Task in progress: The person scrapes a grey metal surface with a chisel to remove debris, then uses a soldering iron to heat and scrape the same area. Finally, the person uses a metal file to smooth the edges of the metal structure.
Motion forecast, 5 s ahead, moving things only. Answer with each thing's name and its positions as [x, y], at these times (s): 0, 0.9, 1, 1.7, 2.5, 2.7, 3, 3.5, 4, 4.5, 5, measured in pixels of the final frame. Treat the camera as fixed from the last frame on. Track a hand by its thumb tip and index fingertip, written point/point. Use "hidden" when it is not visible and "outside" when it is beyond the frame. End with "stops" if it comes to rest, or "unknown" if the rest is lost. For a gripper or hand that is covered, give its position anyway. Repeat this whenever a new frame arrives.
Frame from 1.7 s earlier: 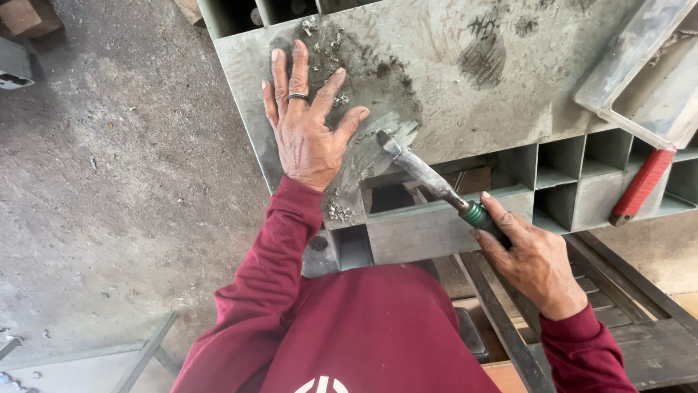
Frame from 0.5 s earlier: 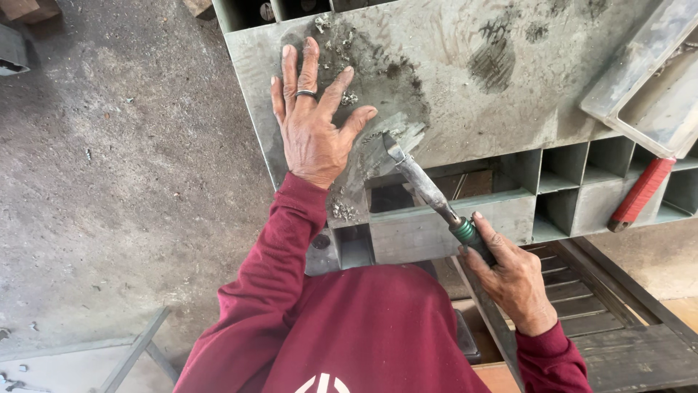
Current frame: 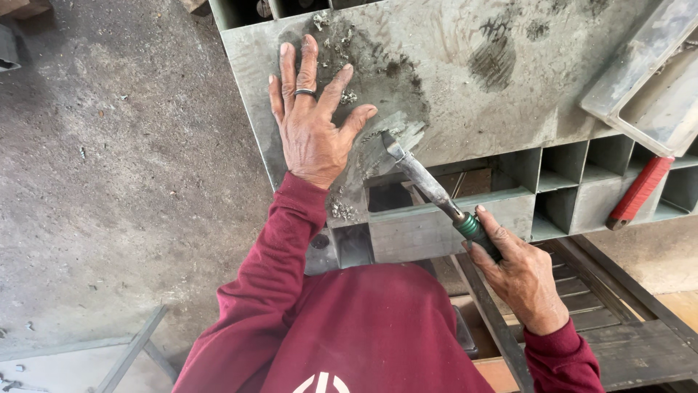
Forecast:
green-handled soldering iron: [446, 204] [439, 217] [439, 215] [440, 211] [428, 212] [429, 226] [432, 216] [437, 214] [438, 211] [440, 234] [410, 251]
right hand: [469, 247]/[481, 205] [456, 262]/[472, 226] [455, 260]/[472, 223] [456, 257]/[475, 216] [443, 258]/[461, 220] [441, 268]/[460, 234] [445, 261]/[463, 225] [447, 256]/[466, 218] [453, 254]/[469, 213] [457, 280]/[470, 242] [425, 297]/[439, 263]

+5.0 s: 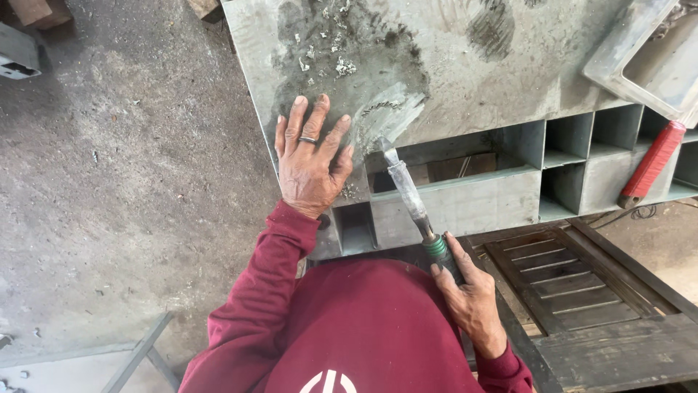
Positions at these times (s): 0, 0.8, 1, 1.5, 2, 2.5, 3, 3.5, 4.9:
green-handled soldering iron: [421, 223] [400, 223] [400, 229] [396, 227] [396, 228] [395, 227] [397, 232] stops
right hand: [437, 268]/[450, 233] [406, 269]/[425, 235] [406, 274]/[423, 244] [404, 274]/[420, 243] [402, 271]/[419, 239] [399, 269]/[424, 236] [405, 279]/[421, 247] [404, 274]/[420, 242] [408, 291]/[424, 255]

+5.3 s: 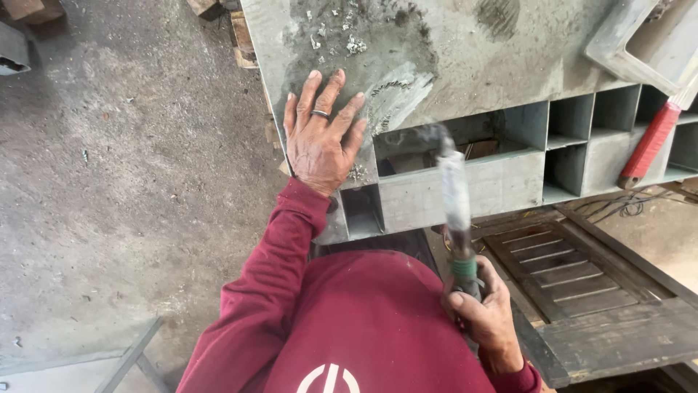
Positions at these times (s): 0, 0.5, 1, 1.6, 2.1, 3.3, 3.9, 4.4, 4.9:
green-handled soldering iron: [460, 238] [448, 215] [462, 189] [464, 190] [461, 185] [462, 185] [465, 193] [461, 196] [503, 170]
left hand: [365, 125]/[361, 99] [366, 124]/[345, 85] [359, 119]/[352, 90] [359, 121]/[351, 94] [359, 121]/[351, 94] [360, 122]/[352, 95] [360, 120]/[352, 93] [363, 120]/[356, 94] [410, 182]/[403, 116]
right hand: [448, 292]/[453, 260] [461, 265]/[457, 237] [493, 232]/[481, 204] [501, 225]/[496, 191] [497, 224]/[493, 187] [493, 226]/[491, 193] [494, 232]/[493, 202] [499, 232]/[493, 200] [526, 217]/[524, 185]

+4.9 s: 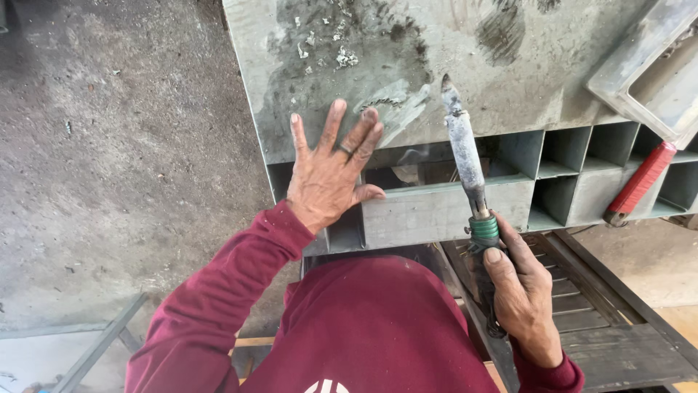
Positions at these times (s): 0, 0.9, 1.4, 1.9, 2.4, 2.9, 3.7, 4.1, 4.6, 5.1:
green-handled soldering iron: [477, 199] [478, 211] [438, 199] [440, 169] [473, 144] [481, 131] [481, 146] [472, 155] [453, 173] [456, 158]
left hand: [383, 196]/[382, 128] [387, 192]/[382, 119] [382, 32]/[374, 34] [371, 16]/[362, 20] [376, 21]/[368, 24] [383, 23]/[372, 25] [384, 22]/[374, 24] [380, 25]/[370, 27] [365, 40]/[357, 23] [334, 129]/[329, 107]
right hand: [491, 252]/[495, 216] [482, 266]/[493, 229] [453, 254]/[462, 214] [464, 220]/[471, 177] [509, 188]/[513, 135] [526, 169]/[522, 121] [529, 194]/[526, 138] [502, 199]/[510, 150] [471, 224]/[482, 176] [482, 203]/[487, 148]

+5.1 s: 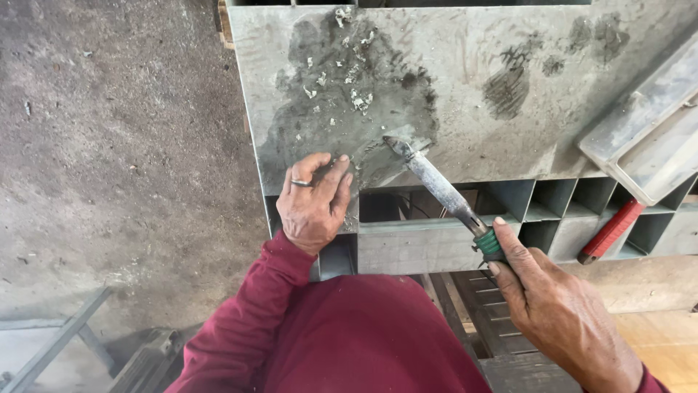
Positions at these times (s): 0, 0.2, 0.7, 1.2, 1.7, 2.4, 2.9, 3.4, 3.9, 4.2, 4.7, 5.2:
right hand: [489, 268]/[498, 213] [497, 261]/[504, 203] [503, 255]/[505, 197] [491, 258]/[497, 203] [491, 259]/[496, 202] [493, 267]/[498, 209] [501, 261]/[506, 208] [498, 266]/[507, 212] [498, 271]/[496, 223] [495, 264]/[501, 215] [496, 269]/[503, 218] [479, 268]/[486, 216]

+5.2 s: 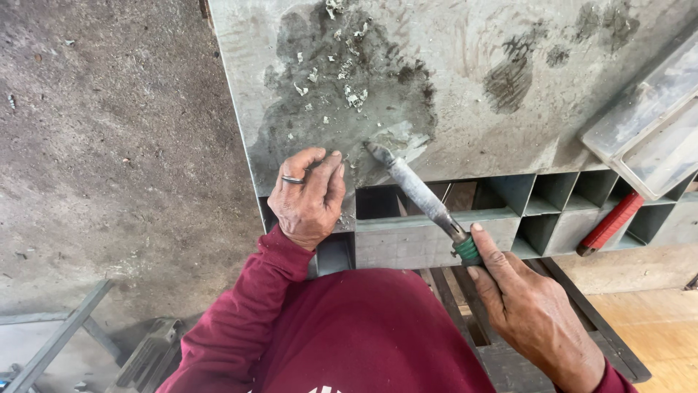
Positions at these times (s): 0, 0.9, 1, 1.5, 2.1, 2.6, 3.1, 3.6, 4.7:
green-handled soldering iron: [448, 224] [426, 242] [430, 237] [428, 237] [441, 230] [447, 226] [447, 223] [454, 227] [482, 206]
right hand: [472, 272]/[480, 219] [445, 290]/[456, 238] [445, 291]/[456, 240] [441, 289]/[454, 237] [454, 280]/[470, 231] [460, 278]/[474, 226] [457, 273]/[476, 222] [466, 278]/[483, 229] [521, 260]/[520, 200]

